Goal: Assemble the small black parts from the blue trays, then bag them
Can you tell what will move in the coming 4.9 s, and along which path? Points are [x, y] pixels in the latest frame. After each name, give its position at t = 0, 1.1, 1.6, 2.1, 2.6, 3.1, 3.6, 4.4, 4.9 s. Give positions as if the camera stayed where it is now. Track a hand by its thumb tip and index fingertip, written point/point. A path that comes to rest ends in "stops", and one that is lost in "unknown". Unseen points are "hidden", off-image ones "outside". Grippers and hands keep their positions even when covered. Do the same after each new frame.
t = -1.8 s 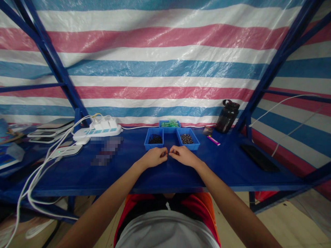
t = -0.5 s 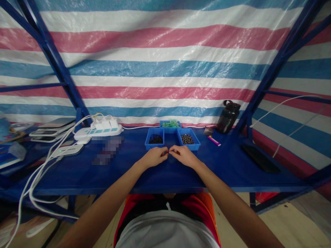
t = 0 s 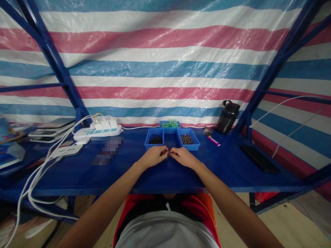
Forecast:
blue plastic tray: [188, 139] [186, 139] [184, 138] [178, 137] [177, 138] [172, 135] [173, 134] [187, 133] [191, 137]
pile of small black and metallic parts: [187, 139] [186, 139] [185, 139] [178, 139] [172, 143] stops
left hand: [168, 154]/[168, 154] [152, 140]/[152, 139] [165, 149]/[168, 148] [173, 161]/[176, 157] [173, 161]/[175, 157] [175, 163]/[176, 159] [175, 162]/[178, 159] [177, 165]/[179, 159] [177, 166]/[177, 163]
right hand: [171, 154]/[170, 156] [194, 140]/[197, 139] [193, 136]/[193, 133] [179, 142]/[178, 136] [179, 146]/[179, 134] [174, 148]/[169, 139] [176, 146]/[172, 138] [191, 135]/[192, 129] [199, 138]/[201, 135]

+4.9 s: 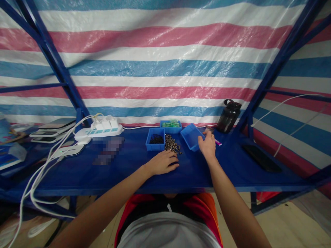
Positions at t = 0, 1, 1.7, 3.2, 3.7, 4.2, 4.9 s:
blue plastic tray: [192, 137] [184, 141] [185, 140] [187, 142] [192, 145] stops
blue plastic tray: [156, 138] [156, 138] [156, 138] [154, 140] [144, 138] stops
pile of small black parts: [157, 140] [157, 140] [157, 140] [155, 140] [145, 139] [149, 138] [146, 139]
left hand: [179, 166]/[178, 163] [177, 163]/[179, 160] [179, 164]/[182, 155] [147, 136]/[146, 136] [138, 134]/[138, 135] [147, 132]/[148, 130] [177, 161]/[177, 159]
right hand: [200, 137]/[202, 134] [192, 143]/[188, 140] [193, 143]/[189, 139] [195, 141]/[192, 139] [183, 123]/[183, 124] [180, 126]/[181, 127] [181, 130]/[183, 130]

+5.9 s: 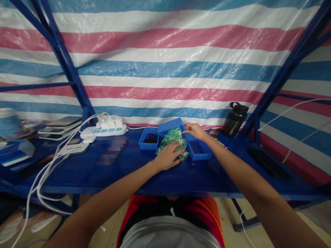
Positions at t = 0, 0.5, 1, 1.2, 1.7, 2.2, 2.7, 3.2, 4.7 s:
blue plastic tray: [198, 148] [198, 148] [198, 148] [198, 148] [198, 148] [198, 148] [197, 146] [206, 146] [205, 145]
blue plastic tray: [171, 127] [172, 125] [173, 125] [175, 122] [177, 122] [175, 125] stops
left hand: [182, 161]/[186, 151] [185, 166]/[190, 157] [186, 167]/[189, 158] [186, 168]/[188, 160] [186, 167]/[186, 160] [186, 165]/[185, 160] [185, 161]/[186, 160] [200, 175]/[203, 176] [194, 153]/[191, 153]
right hand: [183, 132]/[187, 131] [184, 130]/[187, 130] [186, 130]/[188, 130] [187, 129]/[189, 128] [187, 128]/[189, 127] [184, 129]/[186, 131] [197, 136]/[196, 132] [205, 137]/[202, 134] [206, 134]/[205, 133]

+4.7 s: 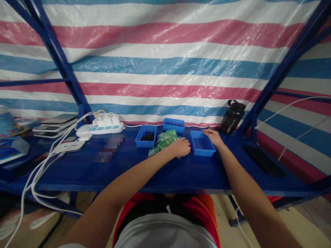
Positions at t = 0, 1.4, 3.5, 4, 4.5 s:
blue plastic tray: [202, 143] [192, 142] stops
pile of small green bags: [165, 142] [166, 149] stops
pink lighter: hidden hidden hidden [232, 143] [233, 136]
left hand: [190, 151]/[188, 150] [142, 131]/[141, 134] stops
right hand: [203, 132]/[202, 131] [208, 138]/[208, 135] unknown

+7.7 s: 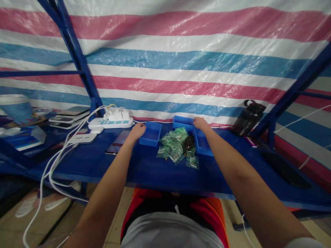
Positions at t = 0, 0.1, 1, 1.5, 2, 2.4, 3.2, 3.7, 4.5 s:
blue plastic tray: [203, 143] [203, 143] [203, 143] [203, 143] [203, 143] [203, 143] [203, 143] [208, 141] [214, 148]
smartphone: [117, 143] [117, 143] [117, 143] [117, 143] [117, 143] [117, 143] [114, 140] [110, 143] [110, 143]
left hand: [144, 128]/[145, 128] [145, 129]/[146, 129] [149, 131]/[151, 127] [153, 143]/[155, 141] [172, 165]/[174, 160] [172, 161]/[174, 156] [116, 145]/[102, 138] [178, 175]/[181, 161] [185, 162]/[183, 157]
right hand: [193, 123]/[192, 123] [192, 124]/[192, 122] [193, 126]/[194, 127] [199, 134]/[197, 130] [191, 170]/[188, 162] [187, 167]/[188, 157] [186, 166]/[188, 158] [198, 153]/[199, 144] [199, 169]/[196, 163]

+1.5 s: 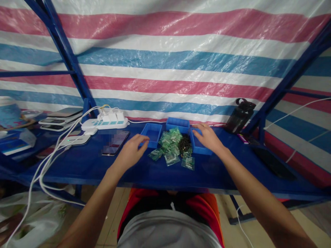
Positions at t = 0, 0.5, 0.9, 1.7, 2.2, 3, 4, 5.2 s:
blue plastic tray: [199, 143] [199, 143] [199, 143] [199, 143] [202, 139] [206, 145] stops
smartphone: [115, 143] [115, 143] [115, 143] [108, 141] [104, 143] stops
left hand: [148, 142]/[150, 140] [167, 164]/[170, 159] [167, 160]/[170, 155] [111, 146]/[97, 139] [173, 173]/[175, 159] [180, 161]/[179, 155] [175, 164]/[177, 162] [158, 142]/[157, 143]
right hand: [193, 132]/[192, 128] [186, 168]/[183, 160] [182, 165]/[183, 155] [181, 164]/[183, 156] [193, 151]/[193, 142] [193, 166]/[191, 161] [186, 162]/[184, 158] [187, 130]/[183, 128]

